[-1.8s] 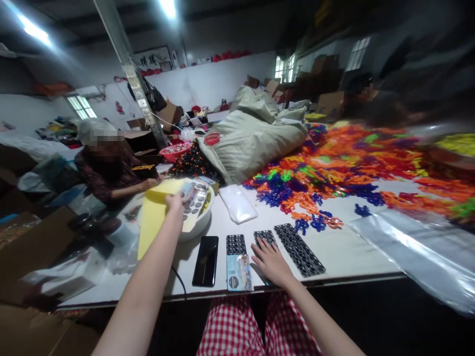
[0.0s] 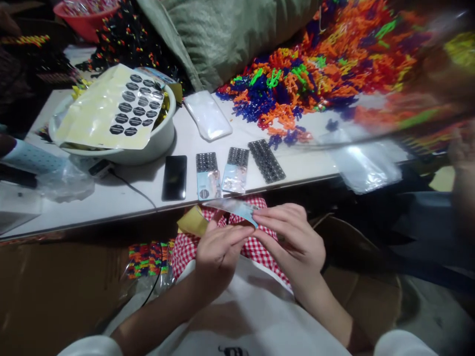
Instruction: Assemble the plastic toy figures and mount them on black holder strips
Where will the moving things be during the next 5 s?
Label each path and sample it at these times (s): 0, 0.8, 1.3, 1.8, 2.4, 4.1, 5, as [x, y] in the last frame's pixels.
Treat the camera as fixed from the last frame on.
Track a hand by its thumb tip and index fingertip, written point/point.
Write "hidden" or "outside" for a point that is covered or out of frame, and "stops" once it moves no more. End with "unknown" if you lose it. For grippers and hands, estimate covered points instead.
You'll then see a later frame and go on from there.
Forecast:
light blue printed label: [232, 209] [270, 228] [241, 226] [246, 222] [255, 224] [376, 195] [304, 189]
long yellow backing paper: [194, 223] [232, 277] [213, 258] [209, 257] [219, 258] [257, 179] [221, 128]
left hand: [240, 237]/[252, 232] [217, 304]/[231, 288] [248, 251]/[248, 262] [253, 245]/[253, 253] [255, 248]/[252, 254] [228, 201]/[236, 185] [184, 58]/[170, 42]
right hand: [253, 231]/[252, 220] [295, 248]/[293, 247] [258, 253]/[255, 247] [263, 243]/[258, 243] [262, 239]/[260, 241] [402, 196]/[400, 205] unknown

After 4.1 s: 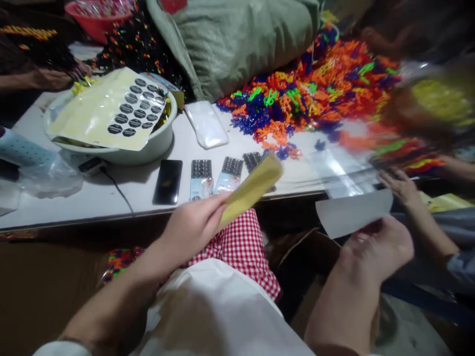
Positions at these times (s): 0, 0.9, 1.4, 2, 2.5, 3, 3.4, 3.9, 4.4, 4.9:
black holder strip: [256, 166] [256, 166] [256, 166] [261, 174] [264, 173] [257, 177] [251, 180] stops
light blue printed label: [354, 213] [294, 203] [264, 197] [228, 205] [235, 214] [238, 204] [240, 196] [256, 188] [255, 182] [255, 187]
long yellow backing paper: [249, 190] [218, 139] [220, 146] stops
left hand: [219, 209]/[229, 194] [189, 71]/[178, 55] [252, 216]/[251, 207] [220, 211]/[222, 210] [226, 203]/[225, 206] unknown

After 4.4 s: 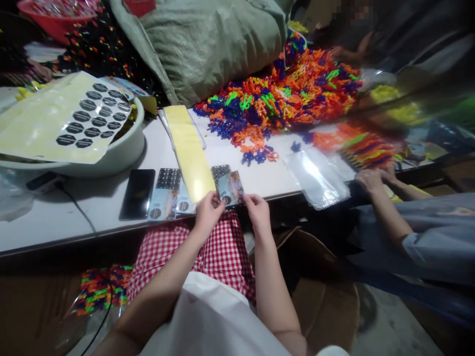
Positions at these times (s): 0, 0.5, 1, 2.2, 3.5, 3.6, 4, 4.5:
black holder strip: [225, 186] [225, 186] [225, 186] [225, 186] [228, 186] [233, 188] [221, 207] [211, 219]
light blue printed label: [230, 189] [231, 193] [230, 194] [232, 192] [230, 196] [232, 198] [223, 221] [214, 232]
left hand: [224, 201]/[220, 197] [227, 202]/[217, 191] [226, 202]/[204, 180] [227, 200]/[206, 178] [226, 203]/[215, 180] [227, 206]/[217, 184] [223, 231]/[223, 211] [211, 245]/[216, 221]
right hand: [242, 194]/[241, 199] [241, 198]/[242, 204] [238, 201]/[242, 205] [240, 201]/[243, 205] [237, 205]/[241, 204] [237, 210]/[240, 205] [231, 232]/[239, 209] [214, 237]/[217, 208]

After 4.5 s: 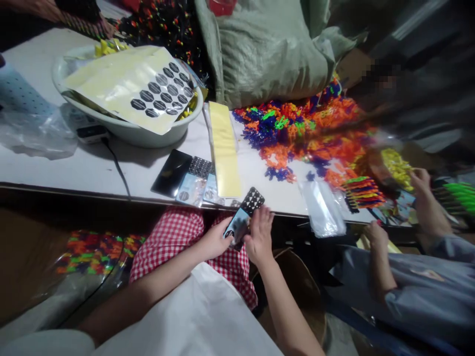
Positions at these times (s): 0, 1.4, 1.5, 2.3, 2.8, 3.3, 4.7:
black holder strip: [194, 181] [194, 181] [194, 181] [194, 181] [194, 181] [211, 183] [231, 207]
black holder strip: [212, 185] [212, 185] [212, 185] [212, 185] [215, 186] [223, 182] [236, 209]
black holder strip: [244, 216] [243, 210] [242, 209] [250, 213] [254, 191] [267, 193] [243, 214]
left hand: [233, 239]/[242, 219] [230, 238]/[239, 219] [229, 237]/[239, 218] [233, 237]/[239, 211] [216, 199]/[221, 187] [209, 186]/[190, 169] [217, 221]/[208, 203]
right hand: [240, 232]/[249, 207] [220, 240]/[222, 211] [219, 232]/[220, 208] [252, 218]/[249, 210] [260, 192]/[259, 191] [268, 196]/[264, 196] [241, 214]/[235, 208]

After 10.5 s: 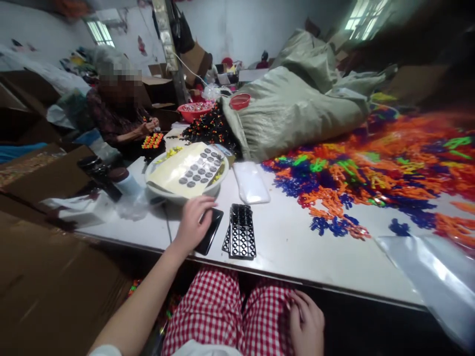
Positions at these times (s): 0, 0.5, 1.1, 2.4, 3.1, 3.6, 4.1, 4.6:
black holder strip: [234, 230] [234, 230] [238, 227] [228, 202] stops
black holder strip: [240, 231] [240, 231] [241, 228] [230, 202] stops
black holder strip: [243, 231] [243, 231] [250, 229] [278, 241] stops
blue plastic toy figure: [319, 224] [319, 224] [319, 224] [319, 224] [318, 229] [312, 226] [311, 222] [274, 246]
left hand: [211, 211]/[218, 206] [224, 257]/[229, 244] [231, 241]/[232, 225] [242, 218]/[246, 209] [204, 224]/[211, 236] [191, 190]/[200, 187] [225, 160]/[224, 162] [270, 253]/[268, 251]
right hand: [294, 303]/[288, 294] [261, 263]/[264, 248] [243, 242]/[259, 227] [275, 261]/[283, 243] [311, 232]/[309, 225] [315, 235]/[310, 227] [315, 235]/[310, 226] [289, 267]/[290, 252]

